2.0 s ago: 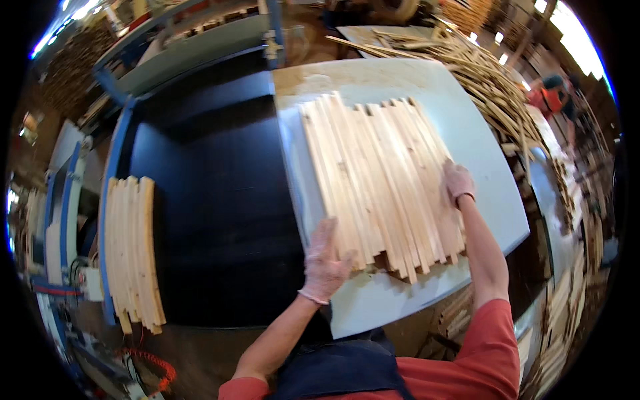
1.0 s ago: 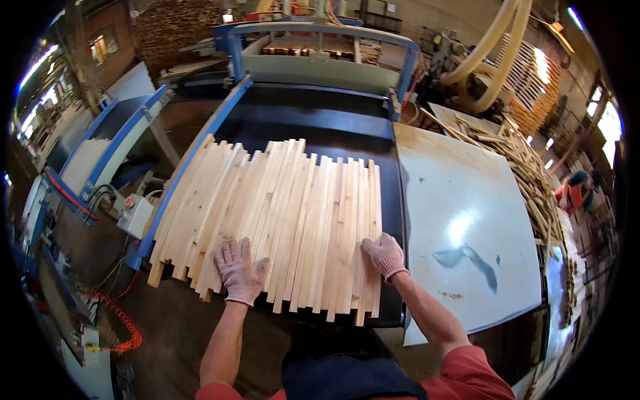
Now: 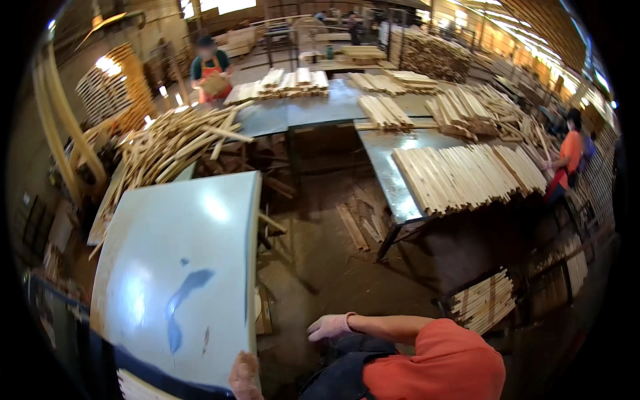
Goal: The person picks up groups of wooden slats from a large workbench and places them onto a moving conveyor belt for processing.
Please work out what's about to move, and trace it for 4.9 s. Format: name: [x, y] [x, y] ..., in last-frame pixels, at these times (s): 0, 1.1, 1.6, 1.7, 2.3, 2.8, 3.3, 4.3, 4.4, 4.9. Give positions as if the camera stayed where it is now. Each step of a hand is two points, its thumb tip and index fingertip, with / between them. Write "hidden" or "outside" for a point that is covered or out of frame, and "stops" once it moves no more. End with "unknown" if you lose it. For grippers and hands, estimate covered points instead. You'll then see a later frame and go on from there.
bunch of pale knotty wooden slats: [432, 180] [432, 180] [432, 180] [434, 183] [415, 192] [416, 188] [404, 193] [356, 166] [337, 171] [236, 269]
narrow bunch of pale wooden slats: hidden hidden hidden hidden [381, 189] [383, 184] [368, 196] [322, 188] [304, 198] [223, 319]
left hand: [240, 358]/[244, 351] [349, 206]/[345, 208] [369, 207]/[365, 213] [372, 206]/[370, 213] [375, 190]/[372, 201] [383, 181]/[368, 186] [380, 196]/[375, 202] [347, 189]/[340, 189] [331, 198]/[322, 198] [236, 313]/[233, 309]
right hand: [317, 339]/[315, 335] [410, 277]/[411, 282] [465, 216]/[473, 225] [473, 215]/[480, 223] [457, 220]/[458, 223] [448, 187]/[449, 185] [429, 201]/[431, 205] [396, 157]/[389, 158] [379, 154]/[370, 155] [257, 217]/[247, 218]

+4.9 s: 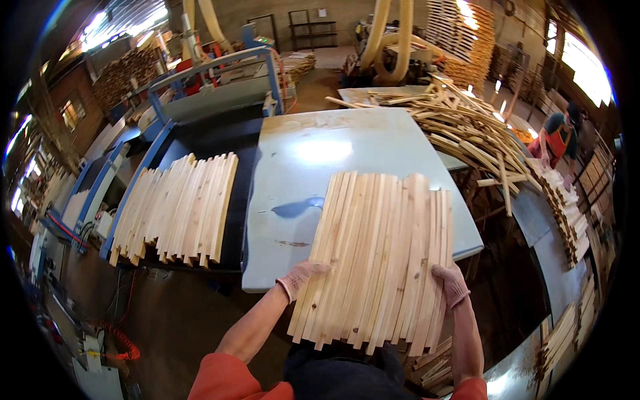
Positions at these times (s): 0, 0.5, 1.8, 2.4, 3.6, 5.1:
bunch of pale knotty wooden slats: [378, 258] [332, 218] [329, 194] [335, 199] [326, 183] [307, 230]
narrow bunch of pale wooden slats: [325, 252] [286, 226] [281, 196] [262, 195] [239, 142] [239, 142]
left hand: [331, 268]/[335, 263] [285, 227]/[284, 222] [278, 257]/[277, 231] [270, 213]/[256, 194] [117, 235]/[101, 227] [204, 276]/[209, 266]
right hand: [434, 267]/[432, 255] [374, 207]/[375, 203] [386, 180]/[384, 180] [387, 179]/[386, 180] [279, 200]/[288, 183] [301, 279]/[317, 259]

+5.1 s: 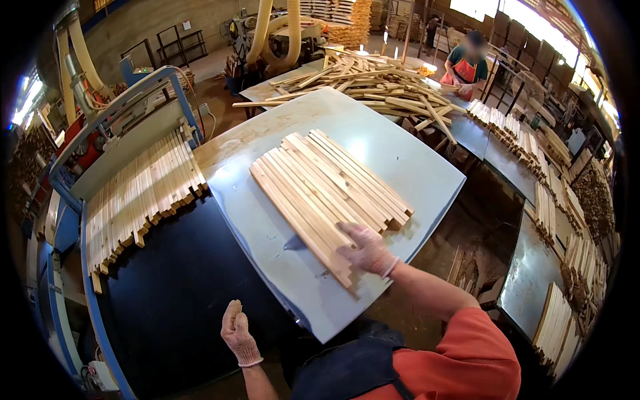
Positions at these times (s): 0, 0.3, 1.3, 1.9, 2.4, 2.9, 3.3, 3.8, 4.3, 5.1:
bunch of pale knotty wooden slats: [328, 198] [335, 196] [340, 187] [350, 190] stops
single wooden slat: hidden [352, 182] [352, 181] [361, 178] [362, 191] [396, 234] [481, 342] outside outside hidden
left hand: [239, 315]/[234, 302] [274, 266]/[266, 256] [309, 146]/[298, 140] [301, 131]/[298, 129] [297, 139]/[301, 137] [403, 215]/[403, 211] [453, 331]/[458, 320] [356, 342]/[352, 343] [375, 348]/[372, 351] [371, 340]/[369, 342]
right hand: [339, 250]/[341, 225] [400, 222]/[398, 202] [405, 230]/[400, 210] [421, 231]/[417, 214] [424, 249]/[411, 241] [387, 317]/[384, 304] [420, 371]/[420, 366] outside outside outside

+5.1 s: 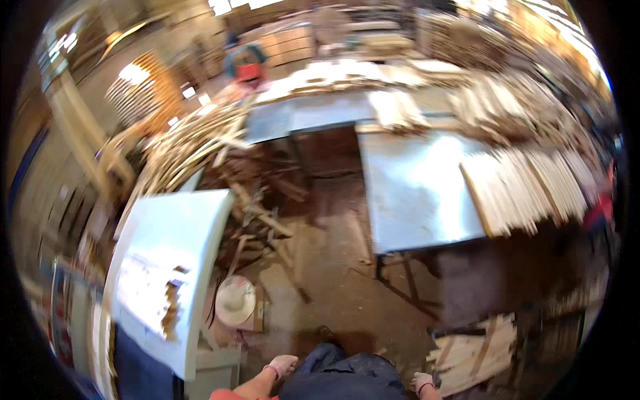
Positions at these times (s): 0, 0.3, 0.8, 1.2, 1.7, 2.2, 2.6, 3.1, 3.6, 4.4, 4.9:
bunch of pale knotty wooden slats: [148, 293] [148, 293] [148, 293] [129, 279] [146, 292] [143, 299] [143, 299] [143, 298] [144, 299] [150, 301] [149, 301]
left hand: [297, 362]/[297, 364] [278, 334]/[279, 339] [255, 343]/[258, 343] [166, 337]/[170, 335] [157, 320]/[149, 325] [156, 329]/[148, 333] stops
right hand: [415, 373]/[415, 375] [391, 320]/[397, 321] [251, 219]/[251, 214] [181, 239]/[185, 234] [152, 264]/[161, 256] [152, 274]/[160, 267] [152, 270]/[160, 267] stops

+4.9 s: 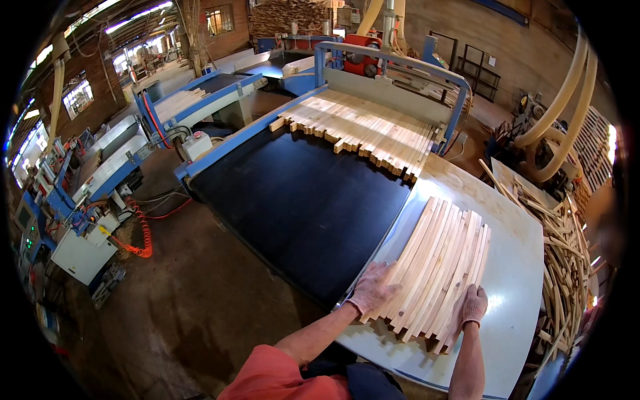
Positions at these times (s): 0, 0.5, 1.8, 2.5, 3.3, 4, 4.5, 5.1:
bunch of pale knotty wooden slats: [432, 270] [433, 272] [437, 273] [433, 271] [432, 266] [266, 173] [262, 162] hidden
left hand: [399, 287]/[392, 262] [398, 288]/[392, 263] [397, 289]/[392, 265] [392, 288]/[386, 261] [414, 270]/[404, 245] [272, 184]/[262, 170] [264, 176]/[259, 164] [386, 309]/[398, 304]
right hand: [474, 285]/[474, 288] [474, 287]/[474, 290] [474, 288]/[474, 291] [470, 289]/[472, 289] [466, 274]/[467, 289] [292, 182]/[298, 192] [268, 222]/[271, 219] outside

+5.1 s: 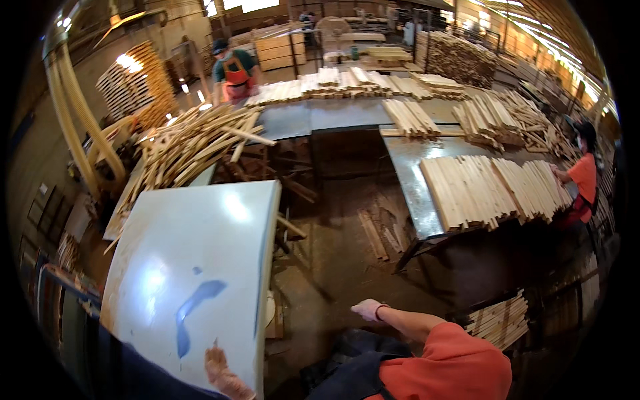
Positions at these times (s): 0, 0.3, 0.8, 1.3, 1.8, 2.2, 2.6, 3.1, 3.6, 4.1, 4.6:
small bunch of whitish wooden slats: [328, 77] [328, 77] [328, 77] [328, 77] [328, 77] [328, 77] [328, 77] [328, 77] [329, 78] [329, 87] [330, 92]
left hand: [211, 368]/[208, 354] [302, 295]/[305, 293] [305, 222]/[308, 225] [312, 189]/[315, 189] [324, 147]/[323, 153] [327, 129]/[327, 135] [324, 110]/[320, 113] [323, 90]/[314, 82] [323, 89]/[317, 84] [319, 98]/[315, 102] [319, 96]/[321, 102]
right hand: [349, 316]/[354, 314] [408, 309]/[410, 315] [394, 286]/[392, 290] [371, 262]/[374, 267] [384, 177]/[386, 183] [357, 145]/[359, 144] [351, 124]/[352, 130] [337, 89]/[345, 89] [337, 90]/[341, 90] [344, 104]/[348, 104] [336, 93]/[340, 98]

